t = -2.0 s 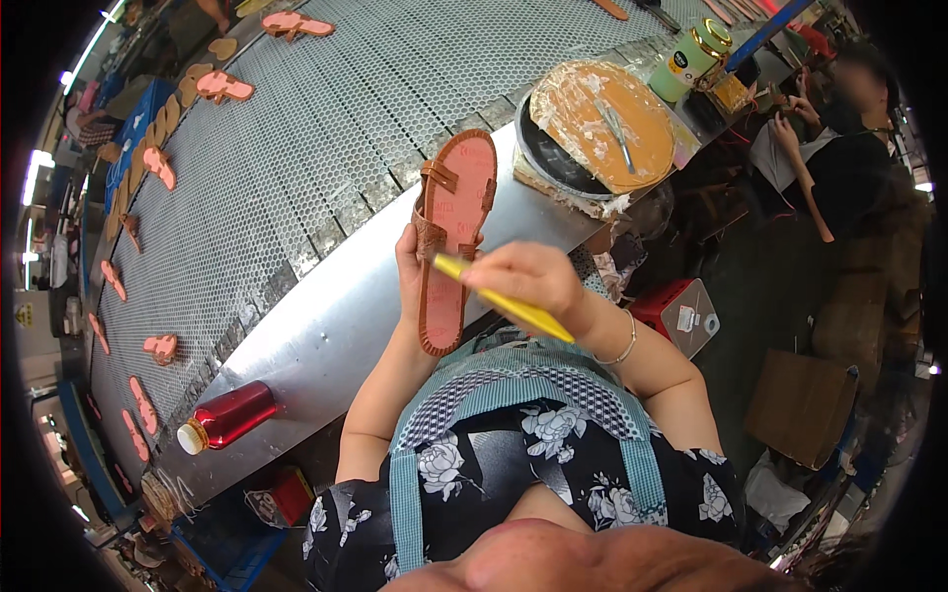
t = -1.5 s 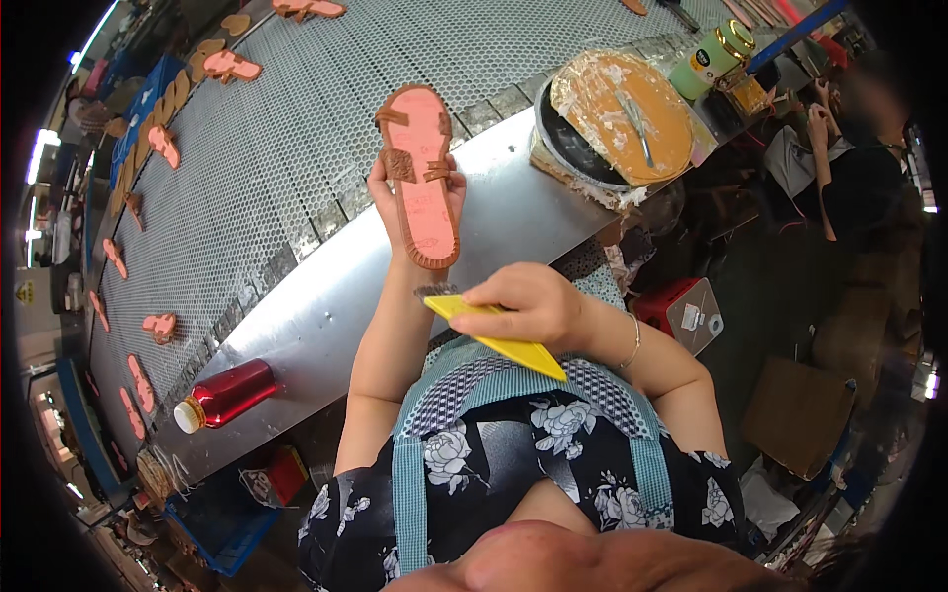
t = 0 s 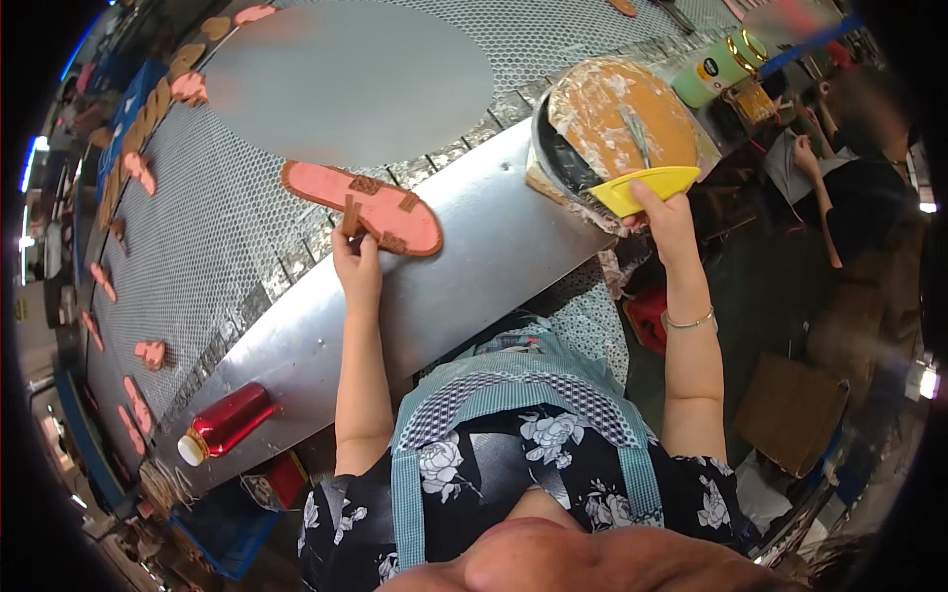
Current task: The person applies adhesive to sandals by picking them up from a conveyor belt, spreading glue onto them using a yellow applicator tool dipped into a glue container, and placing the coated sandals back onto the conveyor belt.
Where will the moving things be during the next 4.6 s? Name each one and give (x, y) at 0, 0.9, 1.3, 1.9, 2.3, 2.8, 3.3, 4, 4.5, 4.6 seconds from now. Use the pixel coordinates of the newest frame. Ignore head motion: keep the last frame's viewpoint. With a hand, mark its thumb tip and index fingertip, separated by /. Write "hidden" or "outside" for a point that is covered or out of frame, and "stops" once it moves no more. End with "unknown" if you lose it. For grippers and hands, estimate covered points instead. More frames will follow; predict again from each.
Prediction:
yellow glue brush: (643, 188) (642, 193) (604, 224) (556, 267) (527, 305) (509, 325) (516, 215) (514, 224) (491, 224) (496, 222)
brown sandal with pink underside: (363, 209) (361, 177) (432, 211) (490, 237) (479, 222) (389, 193) (169, 244) (168, 308) stops
left hand: (366, 233)/(354, 217) (389, 179)/(361, 172) (413, 245)/(402, 228) (469, 284)/(461, 257) (459, 269)/(450, 247) (380, 220)/(376, 211) (178, 254)/(178, 252) (167, 324)/(164, 330) (230, 157)/(224, 141) (313, 98)/(316, 77)
right hand: (631, 182)/(620, 177) (634, 187)/(624, 183) (599, 217)/(583, 196) (536, 270)/(525, 243) (507, 305)/(494, 289) (498, 315)/(478, 310) (512, 215)/(498, 203) (508, 221)/(497, 212) (494, 225)/(479, 216) (491, 222)/(476, 211)

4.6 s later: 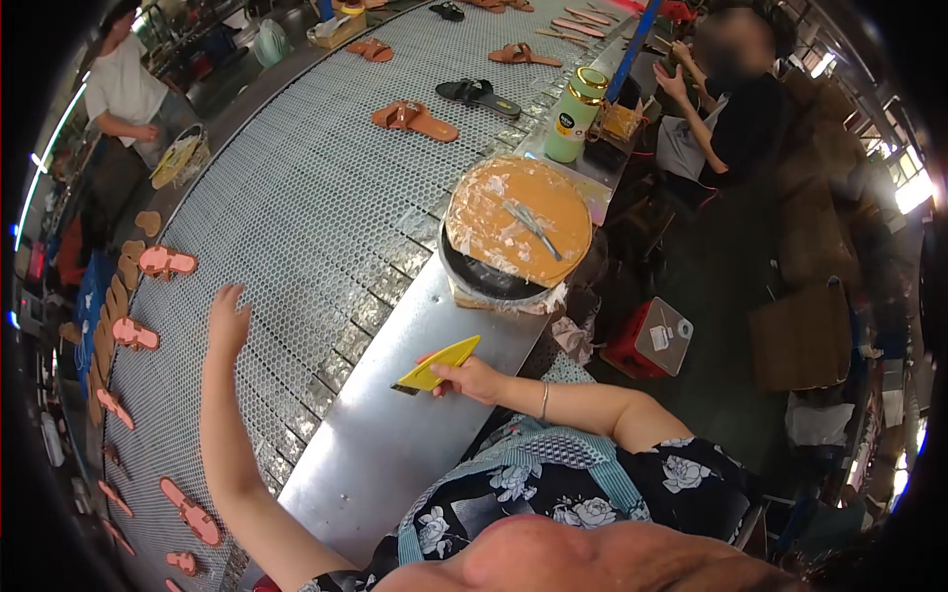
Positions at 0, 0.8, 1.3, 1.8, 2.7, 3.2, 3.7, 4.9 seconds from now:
yellow glue brush: (437, 366) (428, 366) (425, 377) (536, 315) (534, 255) (495, 313) (481, 351) (469, 425)
brown sandal with pink underside: (415, 121) (415, 121) (319, 179) (385, 413) (389, 388) (439, 388) (446, 391) (378, 359)
left hand: (245, 306)/(240, 285) (413, 148)/(394, 142) (308, 180)/(296, 171) (384, 438)/(361, 414) (356, 393)/(371, 373) (395, 383)/(424, 360) (409, 381)/(431, 361) (341, 352)/(363, 330)
right hand: (432, 369)/(417, 364) (427, 368)/(402, 363) (422, 385)/(402, 373) (524, 321)/(515, 309) (518, 269)/(519, 273) (480, 316)/(469, 303) (466, 355)/(459, 343) (464, 427)/(447, 426)

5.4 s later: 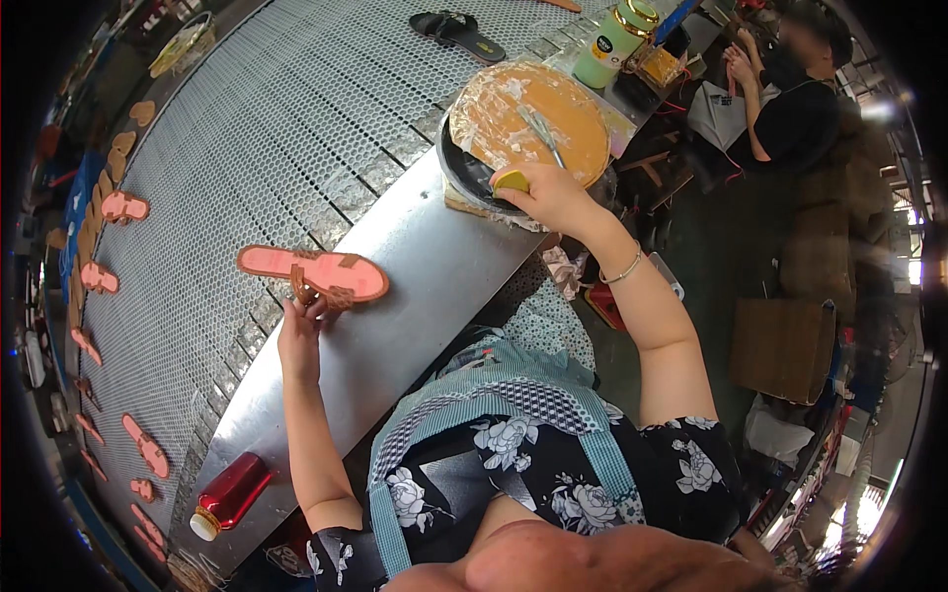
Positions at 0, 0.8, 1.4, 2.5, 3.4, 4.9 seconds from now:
yellow glue brush: (511, 182) (547, 201) (490, 234) (447, 324) (427, 240) (436, 236)
brown sandal with pink underside: (314, 274) (313, 254) (396, 273) (384, 253) (128, 356) (146, 382)
left hand: (285, 299)/(315, 283) (309, 288)/(302, 276) (386, 320)/(376, 315) (378, 296)/(370, 288) (137, 348)/(134, 345) (250, 167)/(242, 165)
right hand: (507, 186)/(506, 175) (531, 201)/(524, 200) (470, 237)/(455, 218) (425, 330)/(410, 320) (427, 235)/(415, 232) (432, 240)/(415, 229)

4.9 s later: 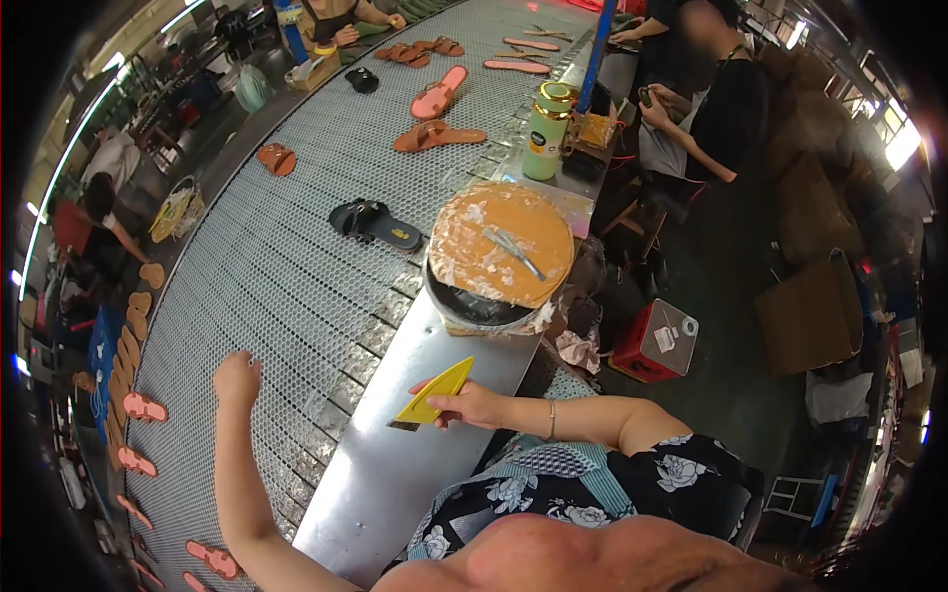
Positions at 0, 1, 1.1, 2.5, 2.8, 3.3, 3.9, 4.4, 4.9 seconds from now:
yellow glue brush: (432, 395) (338, 375) (342, 379) (373, 351) (353, 368) (334, 460) (396, 391) (462, 316) (510, 265)
brown sandal with pink underside: (438, 138) (438, 138) (438, 138) (430, 124) (357, 136) (395, 448) (374, 438) (374, 438) (362, 465)
brown sandal with pink underside: (438, 93) (447, 105) (450, 106) (423, 110) (362, 109) (394, 402) (378, 393) stops
left hand: (254, 363)/(246, 362) (343, 367)/(355, 355) (349, 369)/(359, 359) (386, 345)/(389, 340) (365, 355)/(377, 347) (338, 448)/(352, 434) (394, 383)/(404, 368) (426, 421)/(415, 404) (370, 473)/(349, 476)
right hand: (430, 401)/(412, 393) (453, 137)/(441, 121) (461, 127)/(451, 111) (433, 106)/(431, 103) (363, 130)/(357, 128) (395, 442)/(376, 427) (434, 408)/(401, 403) (473, 313)/(453, 303) (512, 253)/(500, 252)

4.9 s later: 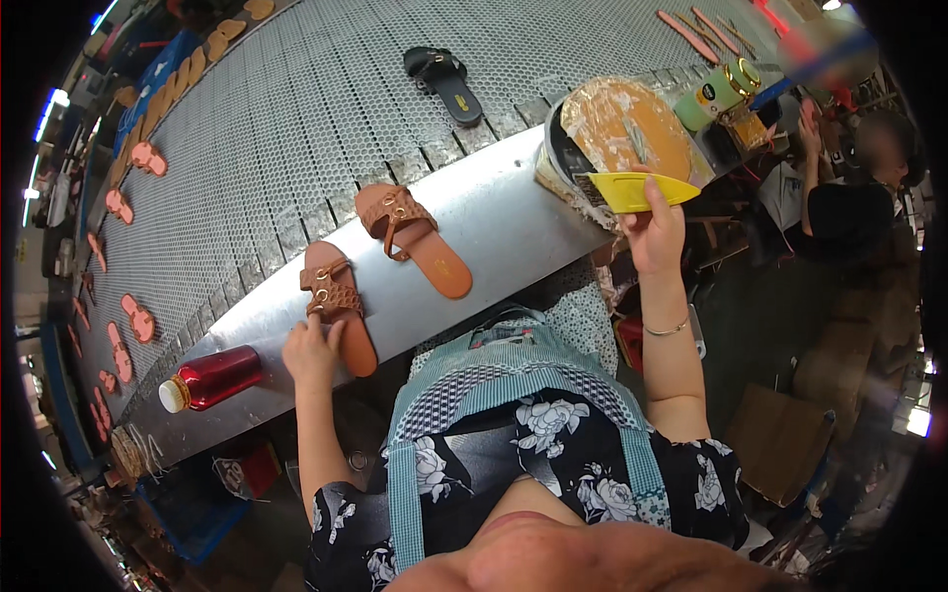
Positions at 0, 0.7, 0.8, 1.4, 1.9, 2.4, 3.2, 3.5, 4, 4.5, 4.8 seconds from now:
yellow glue brush: (640, 189) (611, 179) (625, 173) (695, 137) (685, 126) (685, 118) (684, 107) (703, 89) (702, 137) (739, 136) (736, 163)
brown sandal with pink underside: (339, 308) (371, 282) stops
brown sandal with pink underside: (413, 240) (413, 240) (418, 238) (411, 221) (415, 210) (408, 210) (447, 203) (446, 207) (459, 203) (478, 200) (514, 182)
left hand: (344, 323)/(319, 315) (422, 281)/(394, 255) (412, 268)/(379, 246) (422, 234)/(377, 221) (414, 221)/(385, 201) (395, 215)/(380, 202) (383, 198)/(409, 192) (383, 204)/(404, 196) (394, 199)/(416, 195) (417, 199)/(435, 196) (467, 202)/(457, 187)
right hand: (651, 180)/(637, 169) (605, 180)/(601, 174) (617, 171)/(609, 170) (704, 126)/(687, 119) (694, 114)/(678, 109) (777, 23)/(765, 14) (689, 96)/(677, 98) (698, 82)/(690, 80) (702, 144)/(699, 128) (737, 131)/(730, 123) (739, 156)/(731, 150)

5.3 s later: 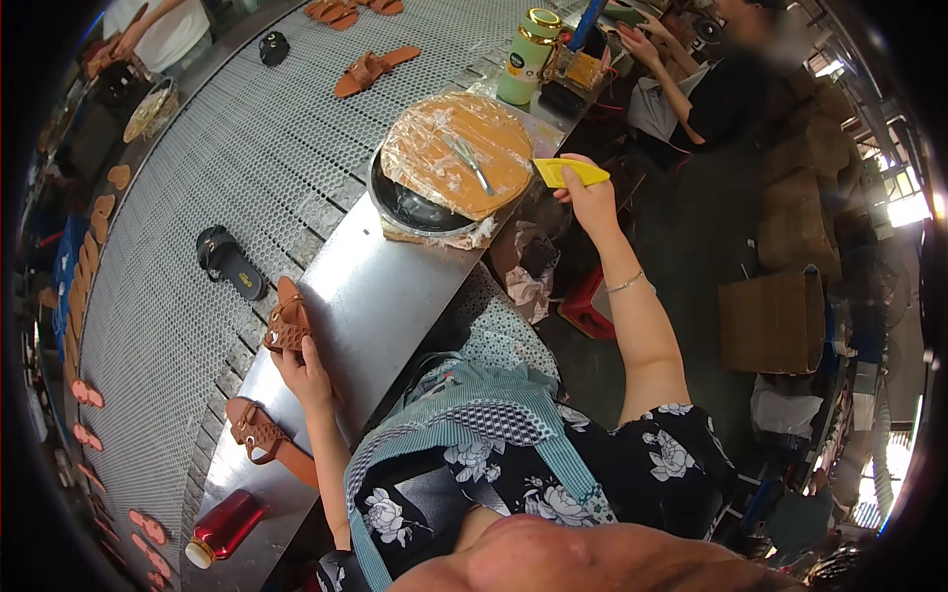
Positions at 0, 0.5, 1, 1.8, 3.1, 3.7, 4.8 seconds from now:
yellow glue brush: (570, 173) (536, 221) (533, 246) (459, 184) (379, 325) (385, 363) (488, 199)
brown sandal with pink underside: (298, 337) (298, 330) (301, 323) (308, 331) (350, 325) (306, 302) (299, 292)
left hand: (305, 339)/(293, 326) (300, 334)/(294, 323) (306, 326)/(298, 318) (271, 339)/(294, 313) (309, 323)/(335, 298) (274, 302)/(294, 278) (312, 315)/(301, 310)
right hand: (566, 170)/(560, 162) (543, 231)/(531, 211) (540, 254)/(526, 237) (455, 185)/(454, 185) (372, 329)/(356, 317) (385, 371)/(361, 367) (476, 195)/(472, 195)

